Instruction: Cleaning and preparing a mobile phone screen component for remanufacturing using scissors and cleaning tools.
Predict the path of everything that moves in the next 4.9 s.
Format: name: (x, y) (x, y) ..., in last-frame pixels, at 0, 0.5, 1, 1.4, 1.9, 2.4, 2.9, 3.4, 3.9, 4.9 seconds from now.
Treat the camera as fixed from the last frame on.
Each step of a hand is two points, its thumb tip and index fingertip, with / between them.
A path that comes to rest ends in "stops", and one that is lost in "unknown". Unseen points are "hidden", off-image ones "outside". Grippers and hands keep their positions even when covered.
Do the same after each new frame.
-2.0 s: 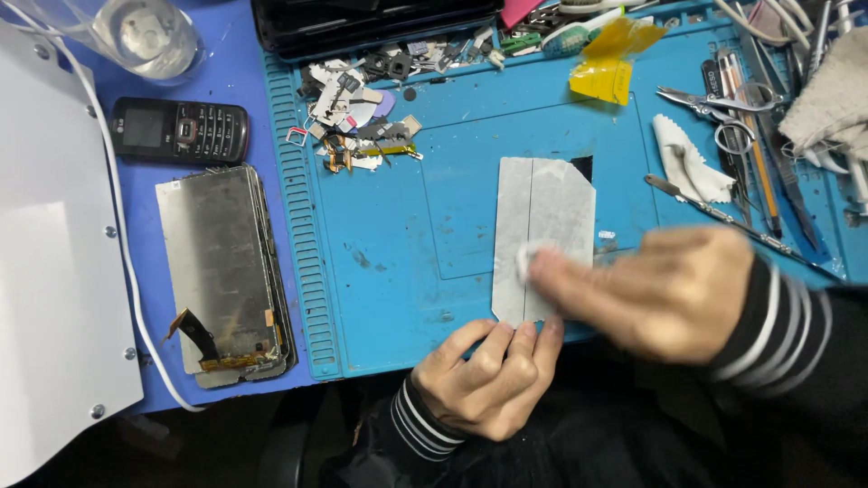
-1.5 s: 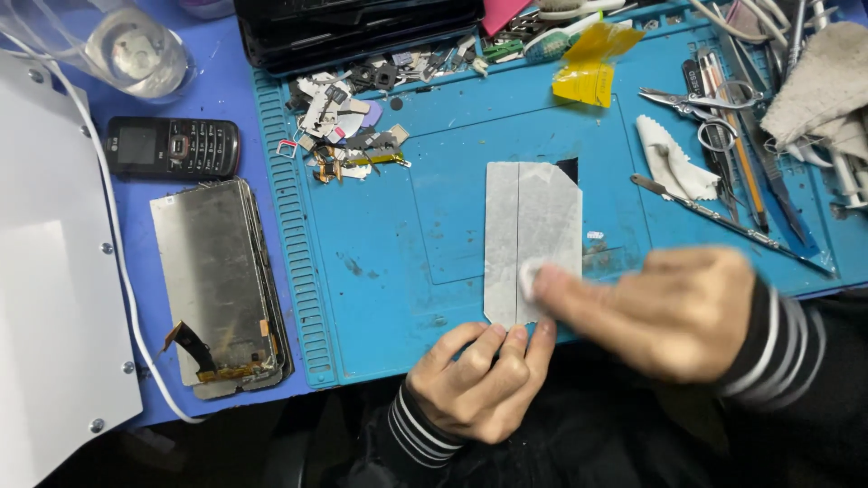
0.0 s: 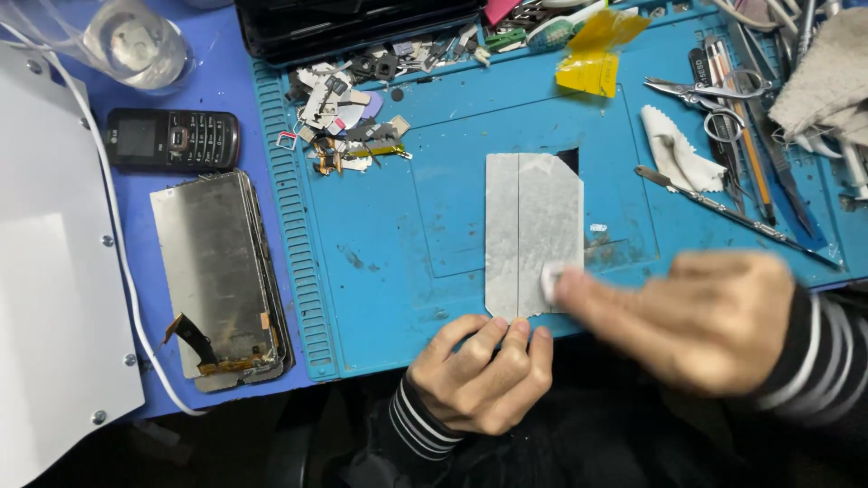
small white camera lens cover with holes: (555, 282) (534, 239) (523, 202) (498, 286) (519, 252) (530, 207) (533, 223) (554, 188) (558, 187) (558, 236)
left hand: (542, 341)/(545, 331) (543, 332)/(546, 333) (547, 334)/(549, 334) (549, 345)/(549, 349) (551, 336)/(551, 333) (547, 332)/(551, 331) (545, 341)/(548, 339) (545, 327)/(551, 337) (542, 327)/(546, 340) (567, 323)/(577, 317)
right hand: (601, 305)/(565, 277) (573, 261)/(537, 239) (559, 212)/(529, 196) (533, 313)/(501, 288) (562, 279)/(527, 254) (573, 227)/(534, 201) (574, 240)/(539, 220) (607, 223)/(559, 185) (602, 221)/(566, 180) (575, 259)/(556, 213)

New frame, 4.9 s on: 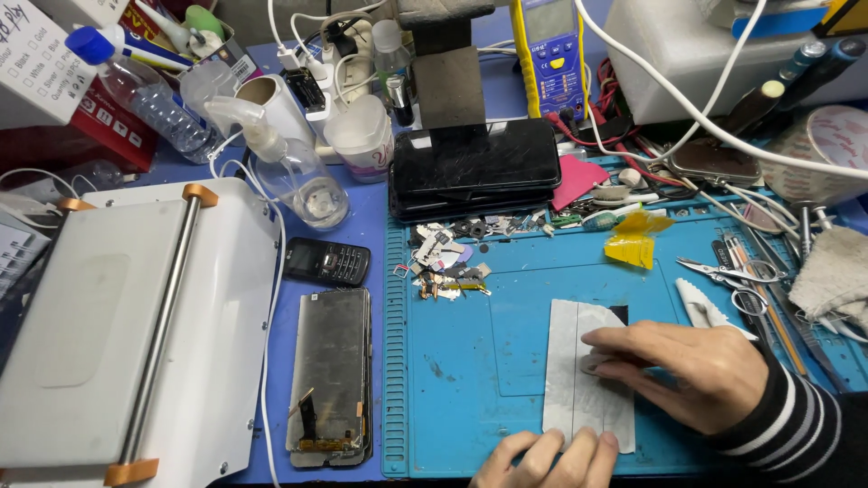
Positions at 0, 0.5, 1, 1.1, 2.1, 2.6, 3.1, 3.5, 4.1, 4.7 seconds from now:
small white camera lens cover with holes: (594, 362) (613, 298) (636, 262) (637, 265) (613, 300) (615, 302) (609, 304) (607, 302) (601, 310) (590, 312)
left hand: (607, 443)/(613, 435) (607, 424)/(614, 415) (597, 418)/(607, 401) (598, 419)/(607, 404) (599, 410)/(609, 398) (599, 412)/(609, 398) (597, 413)/(609, 399) (595, 414)/(606, 400) (601, 423)/(611, 413) (602, 423)/(609, 416)
right hand: (610, 384)/(591, 343) (640, 314)/(609, 284) (657, 270)/(653, 240) (661, 273)/(653, 246) (623, 301)/(623, 283) (620, 299)/(620, 285) (617, 298)/(611, 287) (614, 300)/(610, 290) (617, 310)/(602, 296) (606, 313)/(589, 298)

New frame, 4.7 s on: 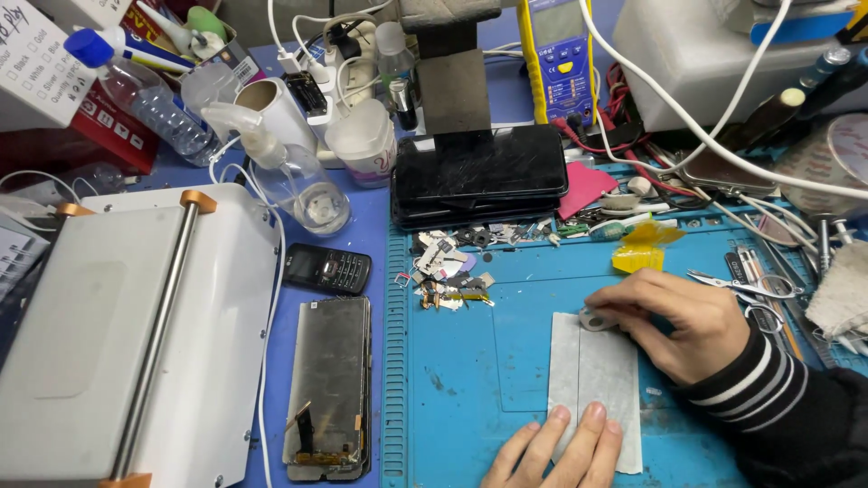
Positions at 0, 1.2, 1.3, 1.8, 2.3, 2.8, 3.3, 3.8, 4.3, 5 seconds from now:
small white camera lens cover with holes: (595, 319) (603, 313) (605, 311) (586, 316) (602, 311) (582, 319) (578, 319) (589, 315) (605, 311) (622, 281)
right hand: (611, 320)/(595, 304) (622, 317)/(602, 297) (622, 316)/(604, 295) (608, 321)/(585, 301) (624, 313)/(603, 292) (603, 324)/(583, 304) (599, 324)/(581, 305) (602, 316)/(589, 300) (619, 310)/(602, 293) (638, 277)/(637, 263)

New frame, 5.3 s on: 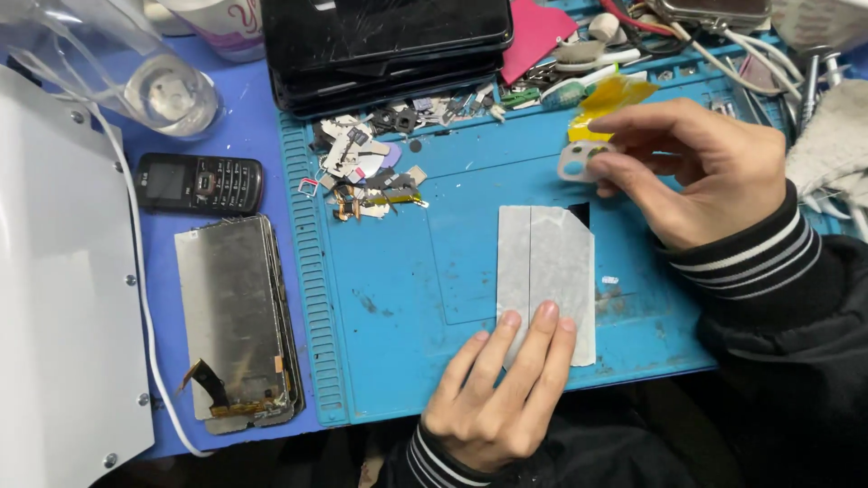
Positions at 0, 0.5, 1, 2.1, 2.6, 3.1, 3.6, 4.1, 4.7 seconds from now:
small white camera lens cover with holes: (580, 161) (548, 202) (550, 204) (536, 228) (537, 224) (570, 189) (551, 208) (564, 197) (575, 196)
right hand: (595, 163)/(608, 121) (563, 200)/(554, 182) (570, 204)/(556, 185) (561, 231)/(536, 228) (563, 227)/(537, 222) (579, 193)/(590, 138) (572, 208)/(549, 186) (593, 188)/(568, 180) (608, 192)/(569, 182)

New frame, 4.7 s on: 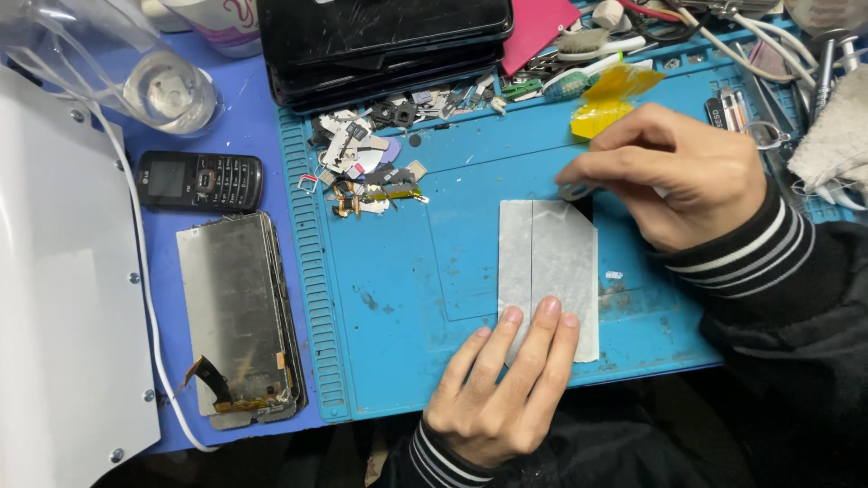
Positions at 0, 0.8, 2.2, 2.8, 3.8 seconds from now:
small white camera lens cover with holes: (576, 188) (557, 209) hidden hidden hidden
gray rectangular sheet with a black corner: (548, 279) (548, 279) (567, 290) (593, 263) (586, 260)
left hand: (554, 331)/(567, 316) (558, 343)/(573, 320) (557, 342)/(572, 336) (592, 357)/(604, 352) (556, 377)/(566, 389)
right hand: (611, 184)/(571, 174) (581, 196)/(552, 201) (554, 273)/(543, 222) (616, 236)/(648, 205) (624, 259)/(626, 281)

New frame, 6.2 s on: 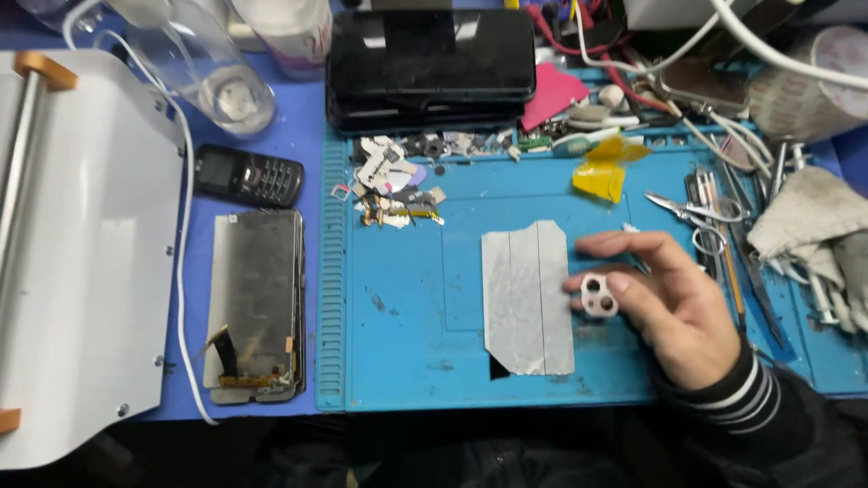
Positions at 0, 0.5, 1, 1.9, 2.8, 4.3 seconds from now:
small white camera lens cover with holes: (598, 294) (601, 285) (579, 363) (491, 293) (487, 296) (512, 267)
right hand: (614, 284)/(601, 249) (621, 308)/(645, 283) (594, 410)/(599, 348) (517, 305)/(496, 291) (516, 322)/(491, 295) (537, 276)/(516, 262)

